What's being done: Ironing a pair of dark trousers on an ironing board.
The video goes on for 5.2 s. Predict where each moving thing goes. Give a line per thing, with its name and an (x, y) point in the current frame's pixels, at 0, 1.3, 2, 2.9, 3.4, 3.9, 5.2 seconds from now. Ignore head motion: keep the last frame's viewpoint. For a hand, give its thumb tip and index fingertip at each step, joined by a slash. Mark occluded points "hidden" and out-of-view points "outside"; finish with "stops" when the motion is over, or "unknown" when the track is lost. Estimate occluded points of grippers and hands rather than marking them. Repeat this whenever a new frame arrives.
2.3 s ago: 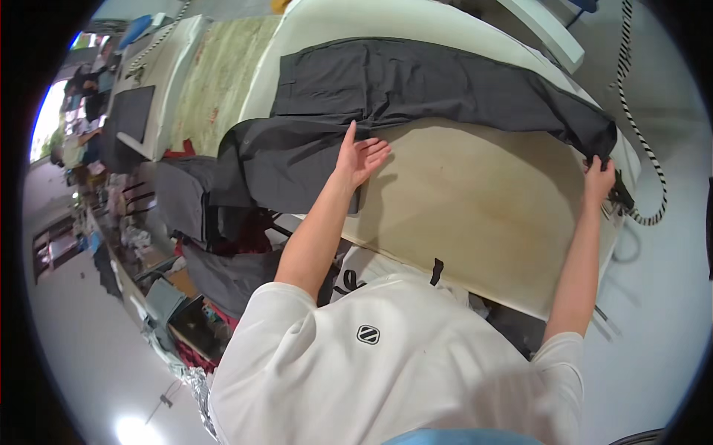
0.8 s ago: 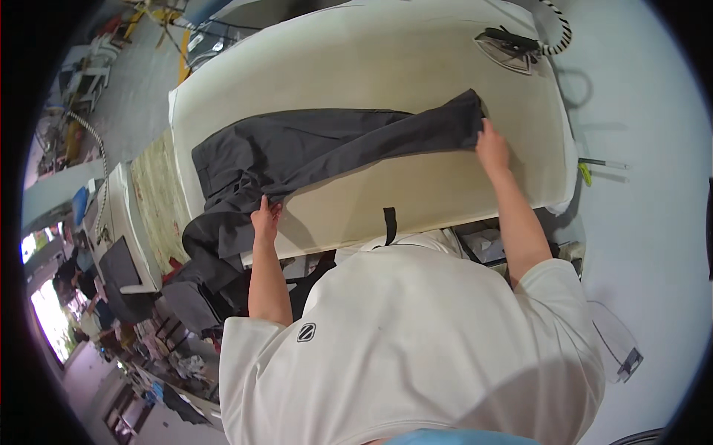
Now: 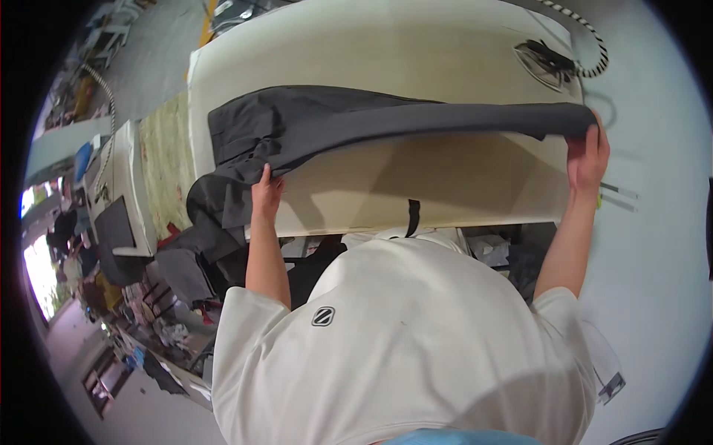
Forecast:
dark grey trousers: (356, 119) (369, 126) (393, 143) (390, 150) (392, 137) (374, 139) (374, 125)
left hand: (268, 165)/(271, 165) (322, 174)/(321, 185) (321, 197)/(319, 213) (263, 116)/(245, 117) (281, 117)/(272, 107) (305, 190)/(312, 204) (486, 188)/(484, 180)
right hand: (585, 120)/(579, 108) (550, 171)/(555, 176) (538, 197)/(543, 206) (554, 118)/(553, 119) (546, 106)/(553, 111) (529, 198)/(531, 201) (537, 183)/(541, 191)

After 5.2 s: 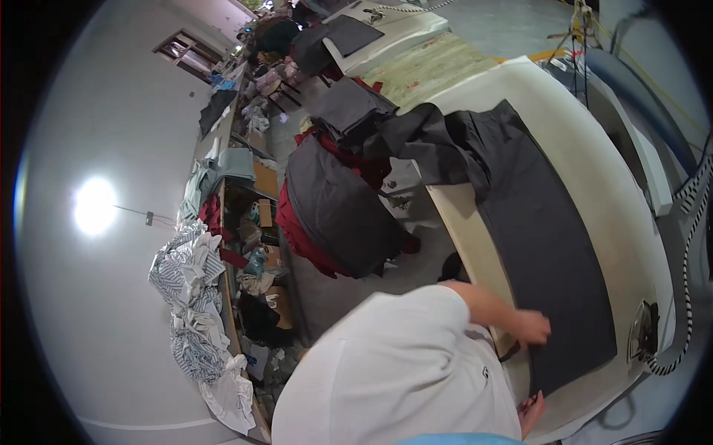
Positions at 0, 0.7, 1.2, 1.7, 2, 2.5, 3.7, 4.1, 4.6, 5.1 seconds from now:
dark grey trousers: (537, 228) (545, 242) (546, 233) (531, 227) (531, 227) (531, 227) (517, 255) (507, 250) stops
steam iron with striped cord: (644, 333) (644, 333) (644, 333) (644, 333) (644, 333) (644, 333) (644, 333) (644, 333) (620, 319) (572, 253)
left hand: (527, 343)/(533, 339) (509, 282)/(511, 280) (483, 221)/(484, 218) (465, 258)/(479, 241) (466, 275)/(479, 265) (487, 275)/(503, 270) (589, 277)/(587, 268) (562, 213)/(562, 208) (565, 223)/(566, 218) (570, 214)/(571, 209)
right hand: (541, 392)/(536, 399) (541, 392)/(535, 402) (545, 394)/(536, 401) (514, 312)/(513, 317) (481, 325)/(481, 326) (556, 361)/(570, 370) (606, 351)/(606, 352) (635, 336)/(646, 334) (624, 322)/(630, 314) (574, 247)/(582, 252)

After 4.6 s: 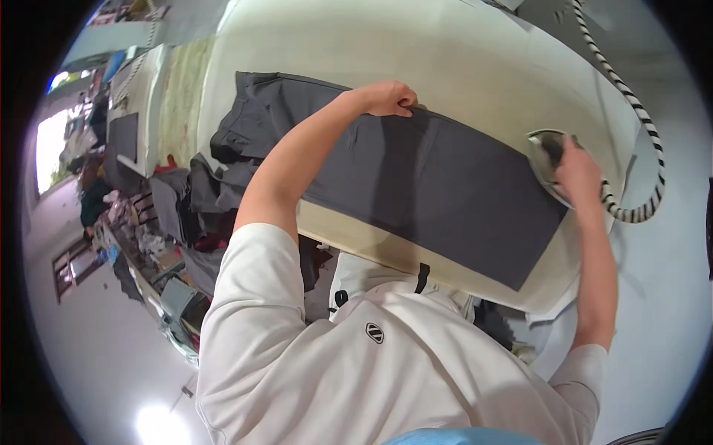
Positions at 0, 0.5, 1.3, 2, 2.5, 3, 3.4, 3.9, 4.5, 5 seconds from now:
dark grey trousers: (384, 167) (388, 166) (399, 152) (399, 152) (381, 135) (380, 148) (366, 157) (369, 127) (352, 155) (361, 163)
steam iron with striped cord: (556, 165) (434, 148) (552, 200) (480, 263) (336, 200) (450, 164) (463, 163) (463, 159) (423, 134) (400, 127)
left hand: (407, 112)/(404, 104) (401, 102)/(399, 95) (490, 304)/(518, 292) (297, 196)/(313, 186) (275, 205)/(277, 201) (246, 121)/(238, 124) (273, 98)/(266, 87) (419, 121)/(422, 116) (318, 89)/(310, 86) (353, 98)/(347, 91)
right hand: (564, 163)/(566, 148) (433, 136)/(449, 131) (553, 211)/(551, 200) (475, 250)/(484, 249) (330, 210)/(335, 197) (461, 159)/(470, 143) (473, 168)/(480, 143) (477, 164)/(478, 137) (434, 146)/(435, 119) (410, 143)/(410, 120)

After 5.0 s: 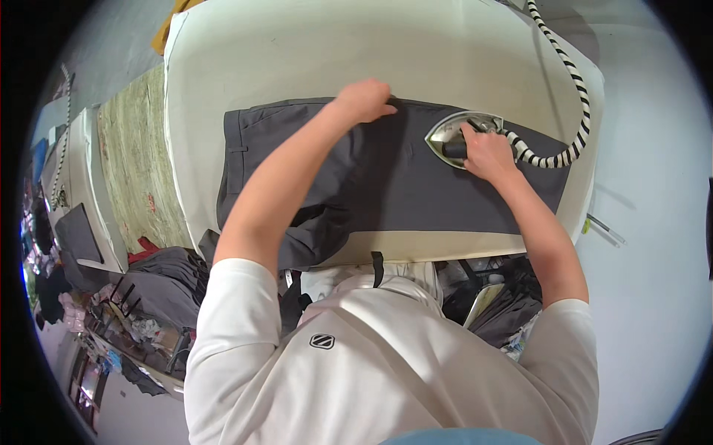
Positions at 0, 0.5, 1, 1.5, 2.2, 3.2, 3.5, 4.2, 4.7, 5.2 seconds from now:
dark grey trousers: (384, 172) (377, 169) (372, 162) (373, 163) (392, 183) (425, 157) (425, 157) (425, 157) (425, 157) (428, 184)
steam iron with striped cord: (463, 140) (472, 145) (476, 147) (475, 148) (359, 124) (271, 185) (344, 158) (334, 167) (541, 115) (556, 120)
left hand: (393, 111)/(378, 102) (412, 112)/(398, 101) (343, 105)/(326, 99) (330, 103)/(310, 98) (266, 134)/(254, 135) (237, 214)/(240, 219) (236, 165)/(238, 176) (208, 172)/(205, 176) (409, 106)/(409, 98) (404, 101)/(403, 97)
right hand: (472, 153)/(468, 130) (473, 161)/(473, 143) (475, 162)/(473, 144) (475, 158)/(474, 141) (369, 105)/(367, 100) (262, 191)/(262, 186) (357, 158)/(366, 140) (297, 182)/(297, 180) (530, 87)/(527, 71) (423, 107)/(423, 105)

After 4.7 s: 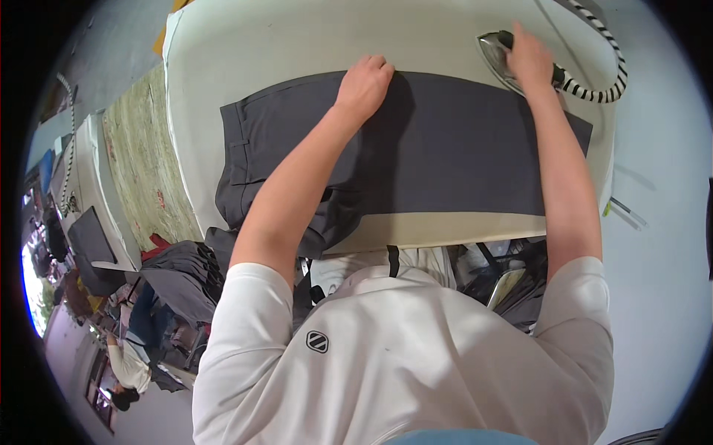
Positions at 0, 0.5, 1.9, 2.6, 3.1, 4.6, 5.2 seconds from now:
dark grey trousers: (396, 147) (406, 146) (393, 141) (397, 132) (401, 145) stops
left hand: (387, 77)/(387, 70) (381, 73)/(381, 70) (382, 78)/(384, 72) (392, 73)/(390, 71) (384, 78)/(382, 76) (390, 99)/(388, 90) (390, 76)/(385, 66)
right hand: (508, 44)/(503, 29) (401, 76)/(402, 75) (398, 79)/(392, 68) (427, 71)/(426, 67) (409, 76)/(409, 74) (414, 97)/(406, 86) (412, 76)/(406, 66)

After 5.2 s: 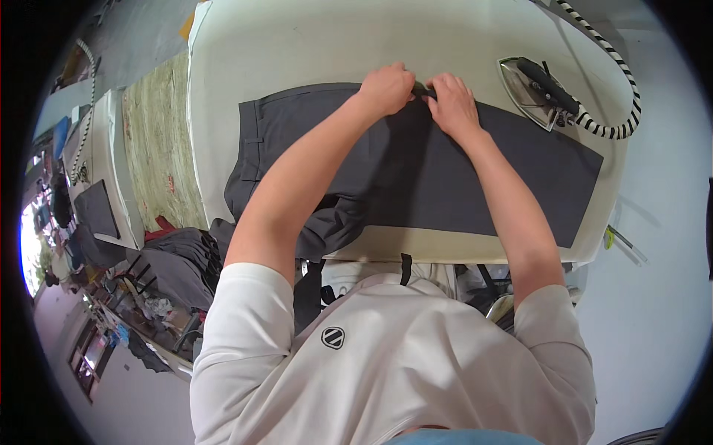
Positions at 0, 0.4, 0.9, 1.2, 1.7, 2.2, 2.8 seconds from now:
steam iron with striped cord: (538, 92) (538, 92) (538, 92) (508, 101) (363, 91) (462, 45) (462, 45)
left hand: (409, 93)/(405, 83) (391, 94)/(389, 88) (360, 90)/(353, 86) (356, 89)/(346, 87) (280, 91)/(263, 85) (259, 174)/(245, 156) (233, 245)/(230, 205)
right hand: (430, 96)/(426, 86) (434, 100)/(434, 96) (525, 74)/(527, 61) (521, 104)/(517, 80) (366, 84)/(367, 82) (434, 125)/(440, 116) (421, 246)/(418, 232)

